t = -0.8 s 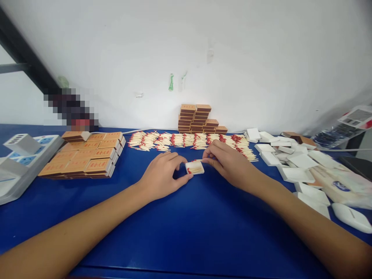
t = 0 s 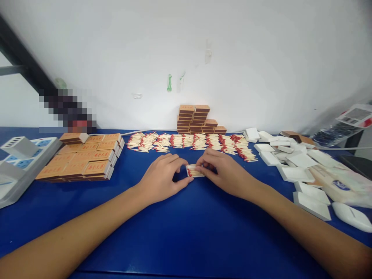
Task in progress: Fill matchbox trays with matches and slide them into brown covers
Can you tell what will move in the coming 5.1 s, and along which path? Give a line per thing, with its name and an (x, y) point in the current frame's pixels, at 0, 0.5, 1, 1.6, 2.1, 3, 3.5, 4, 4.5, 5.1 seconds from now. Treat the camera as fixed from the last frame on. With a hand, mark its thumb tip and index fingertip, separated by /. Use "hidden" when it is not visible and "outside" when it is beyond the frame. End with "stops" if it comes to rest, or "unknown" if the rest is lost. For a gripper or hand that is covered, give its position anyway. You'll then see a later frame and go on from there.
red-tipped match: hidden (218, 153) (203, 159) (195, 171) hidden hidden hidden hidden hidden hidden
red-tipped match: hidden hidden hidden hidden (213, 153) (204, 159) (194, 172) hidden hidden hidden
right hand: (197, 166)/(198, 170) (220, 151)/(221, 155) (210, 157)/(211, 161) (203, 168)/(202, 171) (215, 152)/(215, 152) (208, 158)/(210, 161) (197, 170)/(198, 172) (218, 149)/(219, 151) (218, 152)/(218, 154) (218, 151)/(217, 154)

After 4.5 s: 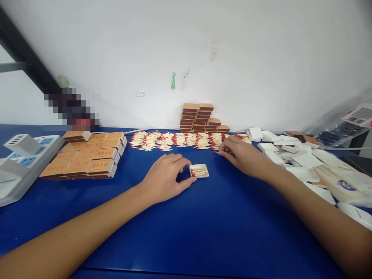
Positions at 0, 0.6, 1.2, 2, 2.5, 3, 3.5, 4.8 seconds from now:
red-tipped match: (218, 152) (218, 152) (218, 154) (198, 170) hidden hidden hidden hidden
red-tipped match: hidden hidden hidden hidden (218, 150) (217, 151) (217, 150) (198, 169)
right hand: (221, 151)/(222, 154) (221, 151)/(220, 153) (220, 153)/(221, 156) (203, 169)/(202, 172) (222, 150)/(221, 152) (220, 151)/(218, 150) (220, 150)/(219, 152) (206, 165)/(206, 168)

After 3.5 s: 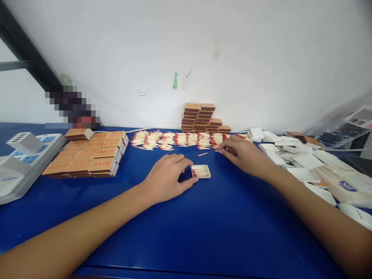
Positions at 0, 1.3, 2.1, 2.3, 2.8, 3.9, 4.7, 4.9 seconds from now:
red-tipped match: (219, 150) (200, 169) (200, 170) (200, 169) (200, 170) hidden hidden hidden
right hand: (221, 150)/(220, 152) (207, 165)/(207, 168) (202, 169)/(206, 168) (204, 166)/(208, 169) (204, 168)/(210, 169) (207, 155)/(203, 151) (207, 156)/(204, 159) (208, 156)/(205, 158)

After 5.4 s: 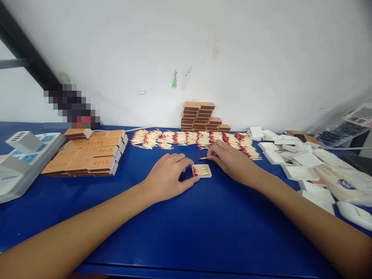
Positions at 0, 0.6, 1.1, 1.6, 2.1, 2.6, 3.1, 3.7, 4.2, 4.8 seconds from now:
red-tipped match: (204, 158) (200, 167) hidden hidden hidden hidden hidden hidden hidden hidden
red-tipped match: hidden hidden (202, 153) (204, 156) (201, 167) hidden hidden hidden hidden hidden
red-tipped match: hidden hidden hidden hidden hidden hidden (201, 149) (195, 155) (203, 159) hidden
right hand: (210, 155)/(210, 158) (205, 164)/(205, 168) (208, 153)/(208, 154) (211, 155)/(212, 160) (208, 167)/(207, 171) (215, 149)/(210, 145) (210, 153)/(203, 149) (198, 156)/(201, 157) (207, 157)/(209, 160) (205, 153)/(199, 151)

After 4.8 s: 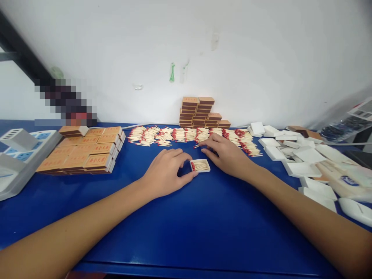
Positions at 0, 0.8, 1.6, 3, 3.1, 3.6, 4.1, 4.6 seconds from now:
red-tipped match: (198, 146) (199, 160) (199, 161) hidden hidden hidden hidden hidden
right hand: (204, 150)/(198, 148) (204, 159)/(204, 162) (206, 159)/(205, 161) (220, 144)/(220, 146) (220, 144)/(219, 145) (220, 144)/(217, 143) (220, 143)/(218, 145) (220, 144)/(221, 146)

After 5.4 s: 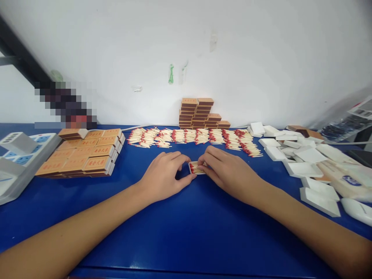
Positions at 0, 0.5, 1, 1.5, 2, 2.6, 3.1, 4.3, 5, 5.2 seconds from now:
red-tipped match: hidden hidden (215, 144) (202, 157) hidden hidden hidden hidden hidden hidden
red-tipped match: hidden hidden hidden hidden hidden (214, 146) (214, 146) (214, 153) (211, 156) (209, 155)
right hand: (200, 166)/(200, 169) (206, 159)/(205, 162) (220, 143)/(220, 146) (210, 155)/(210, 157) (215, 149)/(214, 150) (220, 144)/(221, 147) (219, 146)/(221, 148) (215, 148)/(213, 152) (214, 152)/(216, 157) (213, 153)/(214, 157)

